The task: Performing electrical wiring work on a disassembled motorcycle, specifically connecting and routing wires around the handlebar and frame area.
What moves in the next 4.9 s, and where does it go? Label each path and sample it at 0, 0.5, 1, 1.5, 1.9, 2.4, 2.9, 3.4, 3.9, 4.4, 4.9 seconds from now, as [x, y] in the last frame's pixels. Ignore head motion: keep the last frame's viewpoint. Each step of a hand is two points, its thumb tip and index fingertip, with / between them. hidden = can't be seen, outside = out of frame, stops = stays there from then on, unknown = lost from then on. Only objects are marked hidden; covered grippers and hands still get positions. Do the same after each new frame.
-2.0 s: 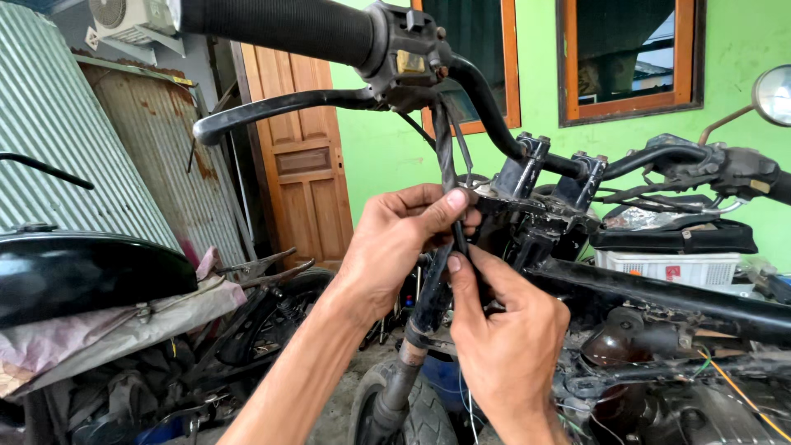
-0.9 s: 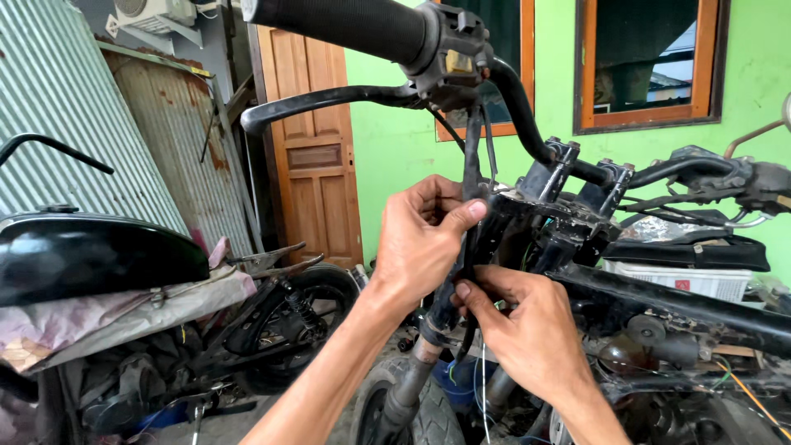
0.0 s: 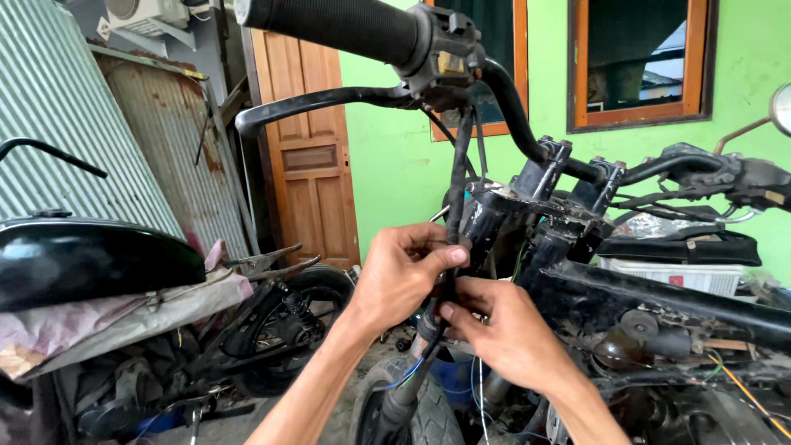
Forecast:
black-sleeved cable with blue and white wires: [451, 247] [446, 252] [445, 259] [450, 259] [455, 264] [427, 217] [436, 254] [414, 208] [457, 194] [454, 192] [454, 187]
left hand: [465, 250]/[464, 250] [456, 262]/[446, 256] [453, 236]/[435, 247] [460, 232]/[455, 238] [421, 318]/[421, 331] [366, 293]/[366, 281] [410, 363]/[407, 378] [397, 227]/[402, 230] [454, 225]/[455, 214] [452, 216]/[459, 223] [453, 199]/[455, 196]
right hand: [439, 308]/[441, 321] [445, 309]/[435, 324] [441, 318]/[434, 334] [439, 338]/[432, 328] [435, 344]/[427, 326] [445, 316]/[445, 302] [434, 300]/[435, 282] [452, 283]/[452, 274] [491, 277]/[477, 264] [478, 270]/[463, 261] [475, 267]/[473, 261]

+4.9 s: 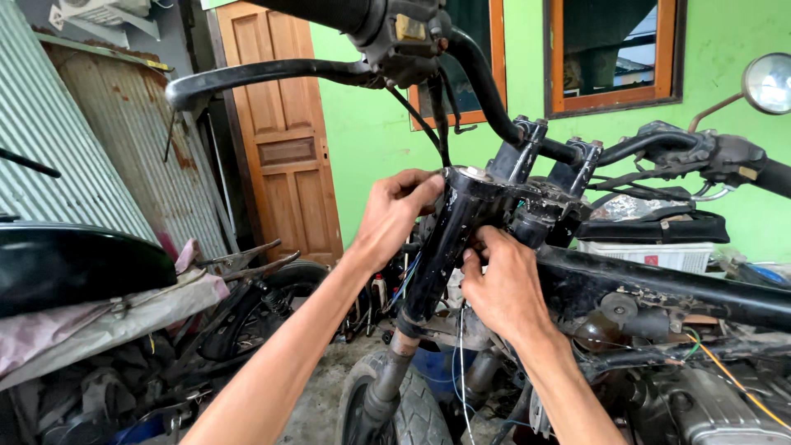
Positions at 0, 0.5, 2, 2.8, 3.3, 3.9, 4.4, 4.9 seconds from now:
black-sleeved cable with blue and white wires: [445, 169] [435, 191] [438, 157] [449, 158] [434, 124] [480, 147] [461, 139] [472, 148]
left hand: [444, 182]/[445, 180] [430, 197]/[433, 188] [416, 131]/[417, 141] [460, 126]/[463, 138] [439, 144]/[434, 130] [458, 132]/[457, 158] [466, 157]/[456, 161] [461, 127]/[472, 168]
right hand: [470, 255]/[466, 250] [467, 256]/[468, 244] [442, 179]/[433, 168] [445, 186]/[456, 161] [524, 247]/[511, 209] [486, 251]/[491, 198] [486, 254]/[488, 204] [488, 260]/[492, 206]

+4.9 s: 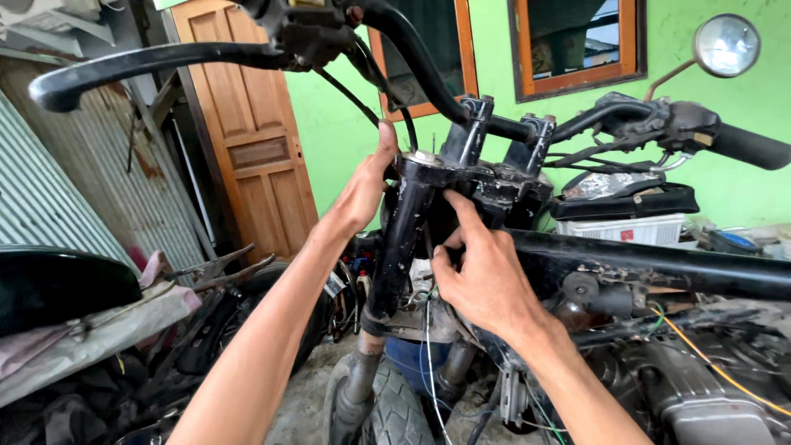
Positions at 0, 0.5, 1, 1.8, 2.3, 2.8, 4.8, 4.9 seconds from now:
black-sleeved cable with blue and white wires: [410, 136] [419, 133] [427, 140] [416, 142] [442, 255] [435, 258] hidden hidden
left hand: [394, 114]/[421, 158] [376, 124]/[442, 148] [370, 127]/[434, 149] [380, 179]/[377, 180] [433, 291]/[425, 297] [419, 291]/[417, 293] outside outside
right hand: [438, 255]/[441, 197] [431, 237]/[437, 194] [424, 246]/[424, 228] [450, 322]/[437, 292] [425, 416]/[446, 427] [562, 181]/[565, 178] unknown

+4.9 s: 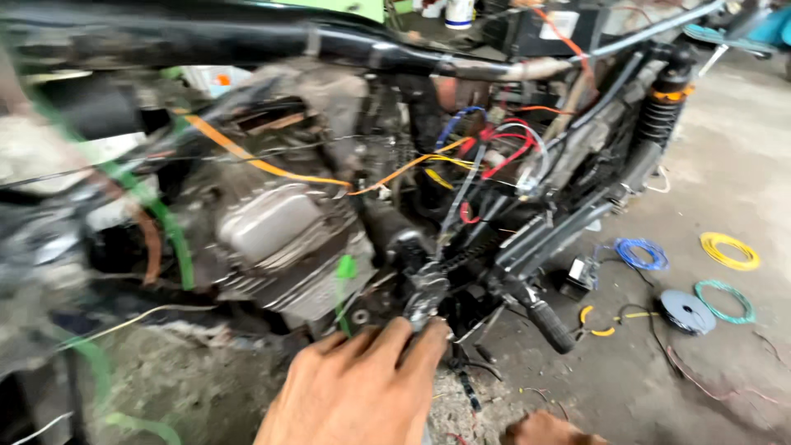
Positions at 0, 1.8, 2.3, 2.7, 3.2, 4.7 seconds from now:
green and brown wire pair: [117, 179] [117, 179] [117, 179] [117, 179] [117, 179] [52, 111]

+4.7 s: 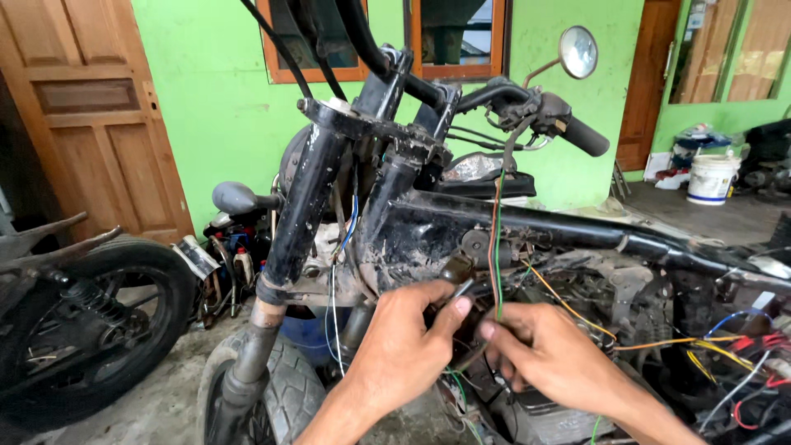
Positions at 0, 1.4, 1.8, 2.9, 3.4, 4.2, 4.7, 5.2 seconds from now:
green and brown wire pair: [497, 253] [523, 237] [499, 240] [502, 241] [492, 235] [479, 238] [462, 237] [464, 233]
black wire sleeve tube: [460, 292] [441, 315] [436, 331] [437, 326] [441, 325] [448, 319] [458, 317] [451, 296]
left hand: [463, 300]/[459, 323] [460, 332]/[454, 321] [459, 331]/[459, 334] [457, 327]/[453, 357] [461, 329]/[447, 358] [463, 325]/[451, 340] [465, 323]/[469, 347] [455, 291]/[473, 315]
right hand: [481, 328]/[494, 358] [489, 315]/[490, 309] [473, 317]/[477, 316] [474, 323]/[477, 316] [475, 314]/[477, 310] [463, 315]/[467, 315] [460, 297]/[469, 322] [458, 269]/[462, 289]

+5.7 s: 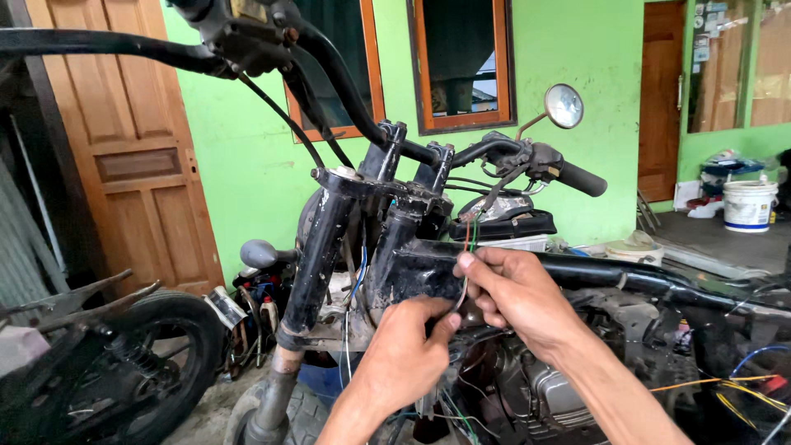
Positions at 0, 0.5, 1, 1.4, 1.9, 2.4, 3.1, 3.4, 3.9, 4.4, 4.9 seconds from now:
green and brown wire pair: [470, 247] [471, 249] [474, 240] [477, 233] [493, 225] [481, 222] [497, 210] [486, 219] [482, 218] [495, 207] [486, 210]
black wire sleeve tube: [450, 314] [455, 299] [455, 290] [453, 293] [479, 272] [469, 269] [480, 253] [445, 320] [472, 295] [479, 285] [473, 307]
left hand: [452, 319]/[450, 339] [460, 301]/[464, 311] [453, 292]/[468, 300] [462, 294]/[464, 308] [476, 272]/[473, 299] [463, 285]/[454, 317] [477, 255]/[485, 273] [480, 265]/[487, 280] [468, 332]/[461, 330] [473, 315]/[451, 346] [434, 371]/[413, 389]
right hand: [460, 261]/[462, 281] [473, 260]/[470, 267] [456, 267]/[461, 286] [466, 244]/[468, 262] [472, 253]/[486, 265] [467, 241]/[472, 250] [482, 229]/[479, 239] [482, 229]/[476, 238] [469, 229]/[468, 227] [485, 216]/[487, 221] [488, 223]/[476, 231]

